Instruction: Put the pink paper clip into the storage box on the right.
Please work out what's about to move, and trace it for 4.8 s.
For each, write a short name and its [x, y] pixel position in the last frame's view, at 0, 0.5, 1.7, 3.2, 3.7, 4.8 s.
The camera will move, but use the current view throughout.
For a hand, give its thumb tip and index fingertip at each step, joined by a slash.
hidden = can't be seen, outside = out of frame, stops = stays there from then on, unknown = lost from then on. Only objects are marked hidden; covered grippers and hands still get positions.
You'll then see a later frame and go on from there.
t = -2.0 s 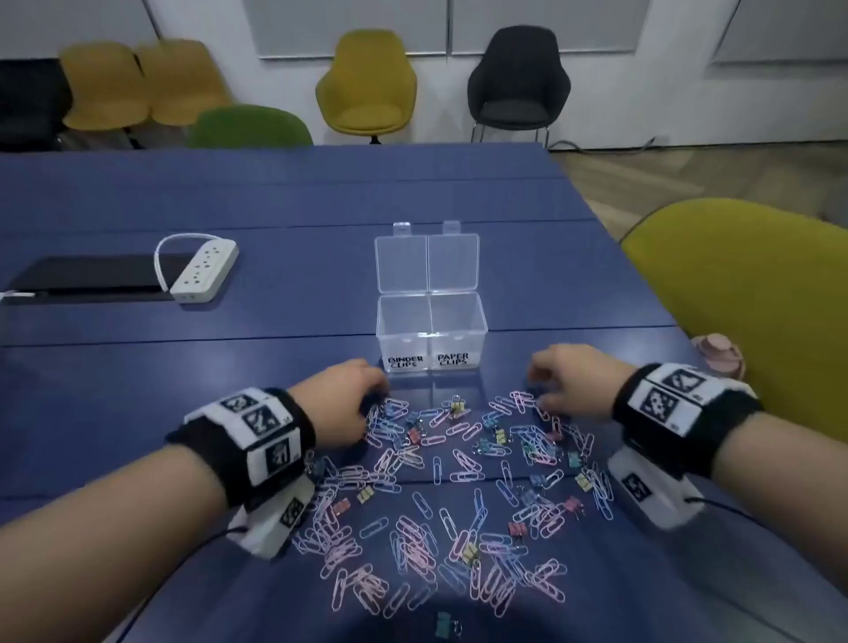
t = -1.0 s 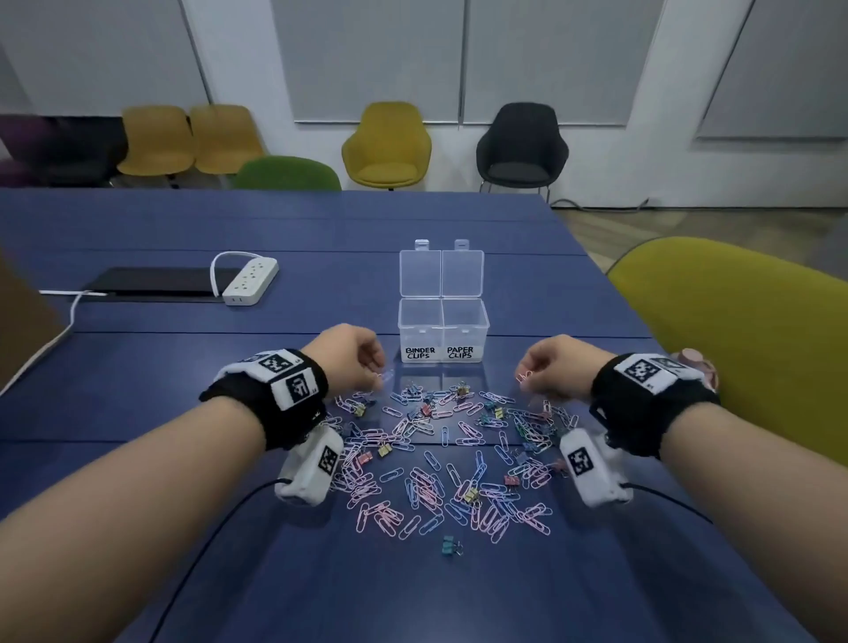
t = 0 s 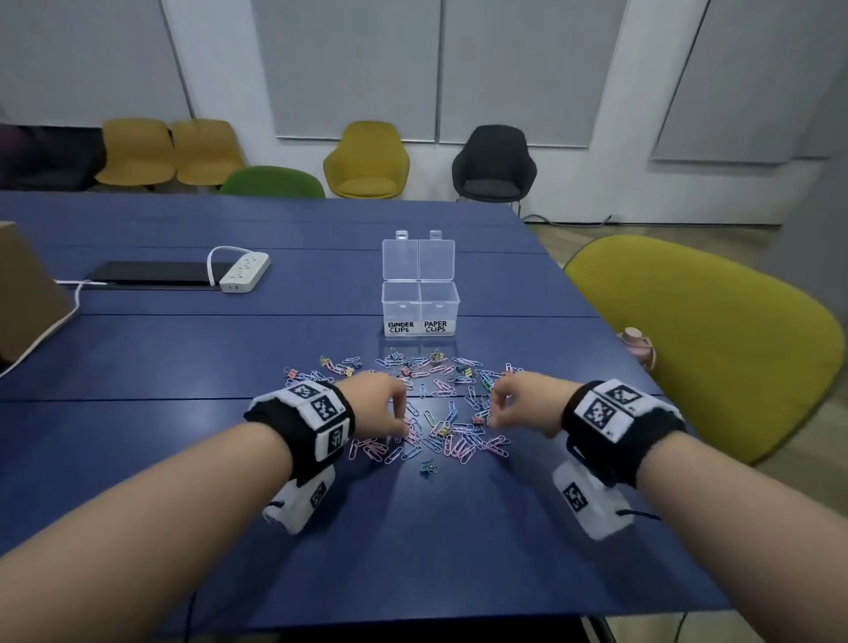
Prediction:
small bunch of pink paper clips: hidden hidden [514, 372] hidden hidden [493, 365]
left hand: [411, 426]/[399, 417] [408, 428]/[396, 430] [396, 358]/[390, 358] [405, 378]/[398, 376] [386, 367]/[389, 367] [404, 399]/[399, 409]
right hand: [489, 419]/[498, 418] [490, 436]/[490, 430] [512, 358]/[512, 366] [457, 413]/[461, 418] [462, 408]/[465, 413] [487, 361]/[513, 363]

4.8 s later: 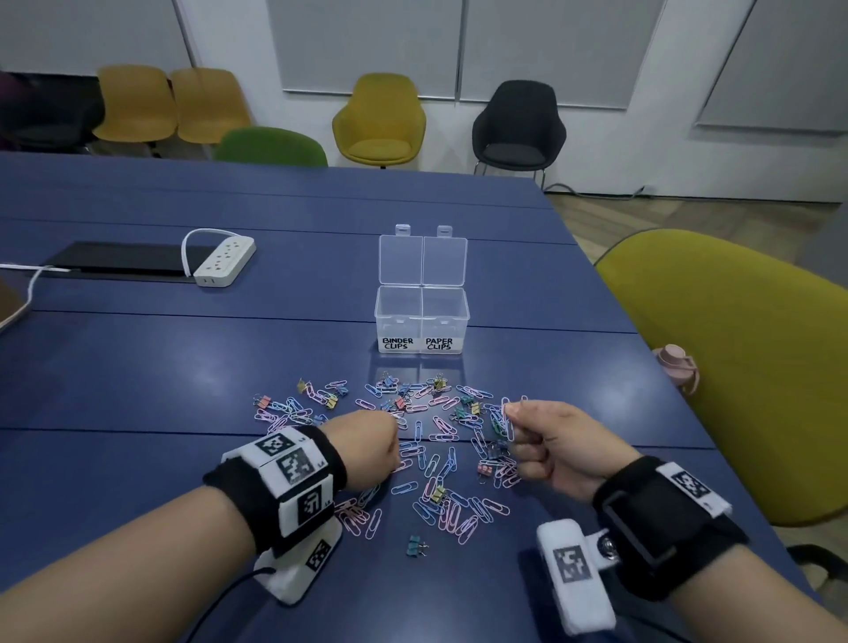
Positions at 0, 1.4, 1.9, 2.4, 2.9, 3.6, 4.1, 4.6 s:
bunch of pink and blue paper clips: hidden hidden hidden hidden hidden [517, 408] [543, 398] hidden
left hand: [393, 446]/[387, 459] [438, 251]/[457, 270] [412, 301]/[413, 310] [452, 448]/[469, 421] [444, 435]/[459, 425] [431, 405]/[447, 408] [405, 371]/[416, 359] [458, 444]/[433, 433]
right hand: [499, 408]/[531, 418] [475, 218]/[483, 248] [491, 258]/[492, 280] [519, 425]/[510, 408] [497, 411]/[496, 407] [511, 401]/[525, 399] [531, 364]/[535, 380] [516, 422]/[528, 429]

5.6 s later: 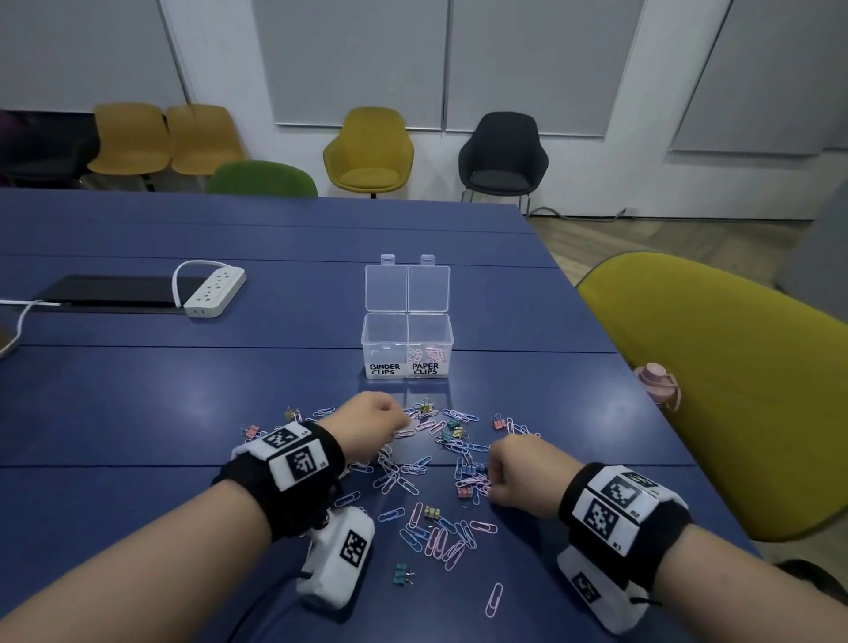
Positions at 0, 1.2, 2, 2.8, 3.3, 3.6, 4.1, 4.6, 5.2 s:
bunch of pink and blue paper clips: hidden hidden hidden hidden [301, 440] [264, 461] hidden hidden [282, 479]
bunch of pink and blue paper clips: hidden hidden hidden hidden [492, 457] [444, 452] hidden hidden hidden
left hand: [406, 417]/[404, 429] [399, 521]/[391, 506] [406, 520]/[395, 499] [399, 514]/[392, 507] [323, 415]/[313, 424] [289, 435]/[302, 428] [317, 515]/[314, 505] [313, 469]/[305, 488] [311, 454]/[301, 460]
right hand: [496, 485]/[502, 489] [494, 463]/[494, 473] [464, 527]/[476, 505] [481, 530]/[486, 530] [477, 430]/[482, 435] [427, 433]/[426, 432] [375, 484]/[354, 483] [373, 475]/[353, 479] [383, 485]/[385, 481]

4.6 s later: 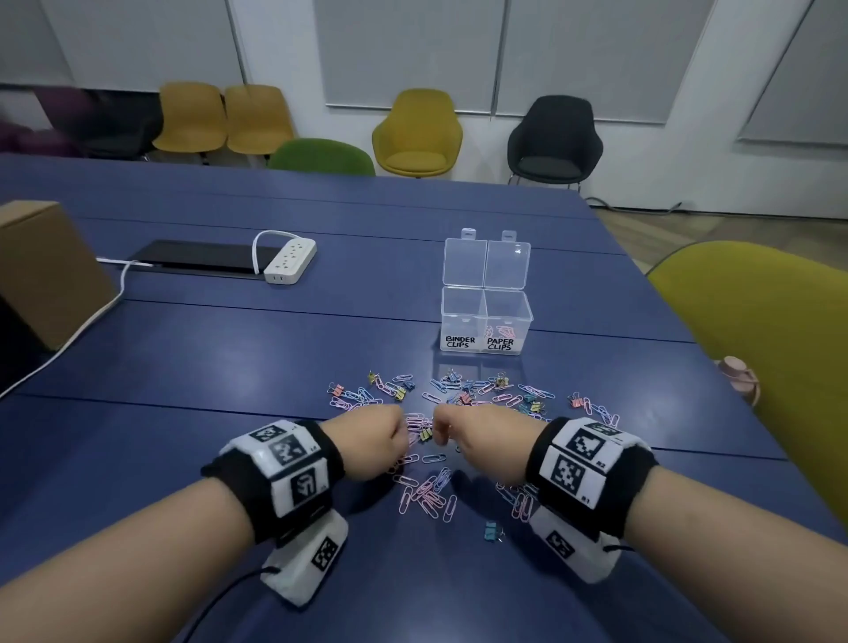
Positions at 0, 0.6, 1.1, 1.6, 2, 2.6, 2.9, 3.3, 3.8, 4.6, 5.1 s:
bunch of pink and blue paper clips: hidden [379, 432] [396, 424] [465, 369] hidden hidden hidden hidden hidden hidden hidden
bunch of pink and blue paper clips: hidden hidden [521, 396] [564, 402] [556, 325] hidden hidden hidden hidden hidden hidden
left hand: [403, 427]/[396, 444] [404, 412]/[397, 416] [414, 405]/[410, 398] [484, 368]/[488, 371] [514, 249]/[525, 271] [422, 328]/[423, 335] [379, 426]/[398, 425] [388, 453]/[410, 446] [394, 436]/[410, 438] [371, 351]/[355, 376] [405, 429]/[382, 421]
right hand: [463, 437]/[440, 440] [470, 448]/[467, 446] [518, 396]/[530, 403] [543, 389]/[559, 397] [537, 305]/[538, 314] [516, 251]/[511, 282] [484, 383]/[489, 384] [463, 446]/[457, 425] [468, 424]/[461, 426] [476, 389]/[448, 390] [437, 416]/[430, 416]

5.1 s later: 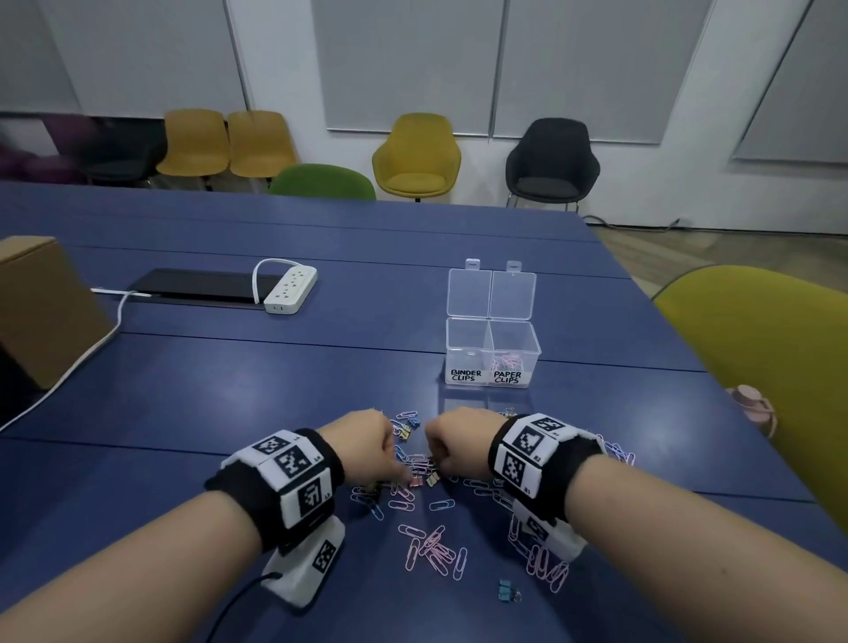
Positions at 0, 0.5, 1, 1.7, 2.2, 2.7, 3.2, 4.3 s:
left hand: [411, 473]/[386, 465] [399, 456]/[386, 456] [374, 407]/[373, 409] [393, 392]/[377, 418] [426, 460]/[418, 452] [421, 461]/[418, 455] [389, 405]/[384, 408] [471, 448]/[476, 458]
right hand: [443, 458]/[437, 458] [472, 460]/[462, 458] [506, 408]/[507, 407] [513, 417]/[500, 414] [470, 464]/[499, 453] [488, 464]/[502, 461] [511, 424]/[527, 422] [546, 421]/[585, 453]

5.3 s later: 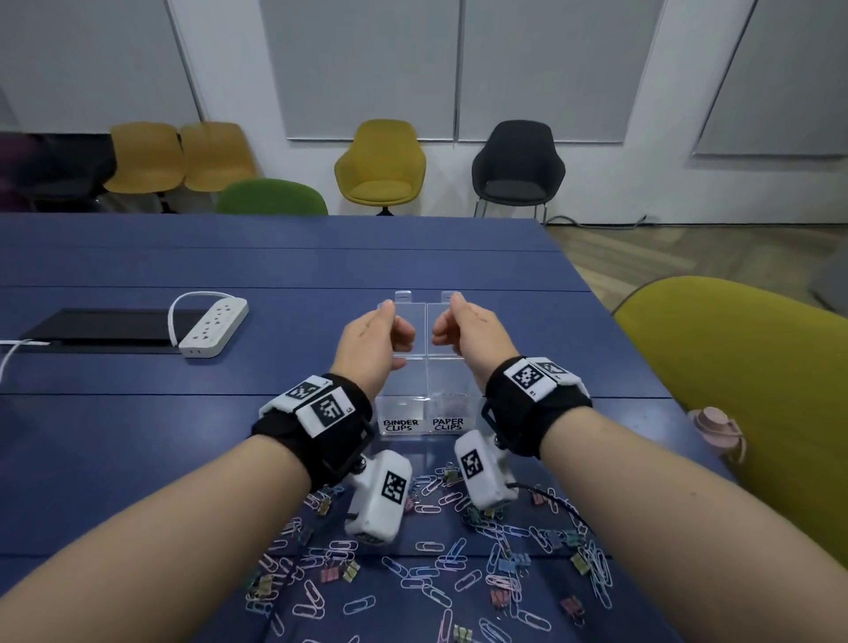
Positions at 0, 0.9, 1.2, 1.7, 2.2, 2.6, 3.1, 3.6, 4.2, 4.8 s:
small bunch of pink paper clips: hidden hidden hidden hidden hidden hidden [376, 503] hidden hidden [353, 565]
bunch of pink and blue paper clips: hidden hidden hidden hidden hidden hidden [638, 547] hidden hidden [586, 566]
left hand: [387, 301]/[410, 331] [461, 577]/[463, 526] [460, 566]/[452, 530] [465, 566]/[451, 528] [462, 549]/[458, 539] [462, 544]/[472, 543] [375, 485]/[382, 476] [426, 583]/[428, 550] [425, 549]/[421, 552] [387, 531]/[382, 544]
right hand: [455, 293]/[441, 330] [596, 588]/[618, 567] [574, 575]/[576, 556] [589, 557]/[601, 555] [591, 556]/[596, 564] [576, 558]/[578, 573] [622, 527]/[612, 522] [580, 566]/[602, 565] [580, 579]/[598, 590] [558, 528]/[558, 541]

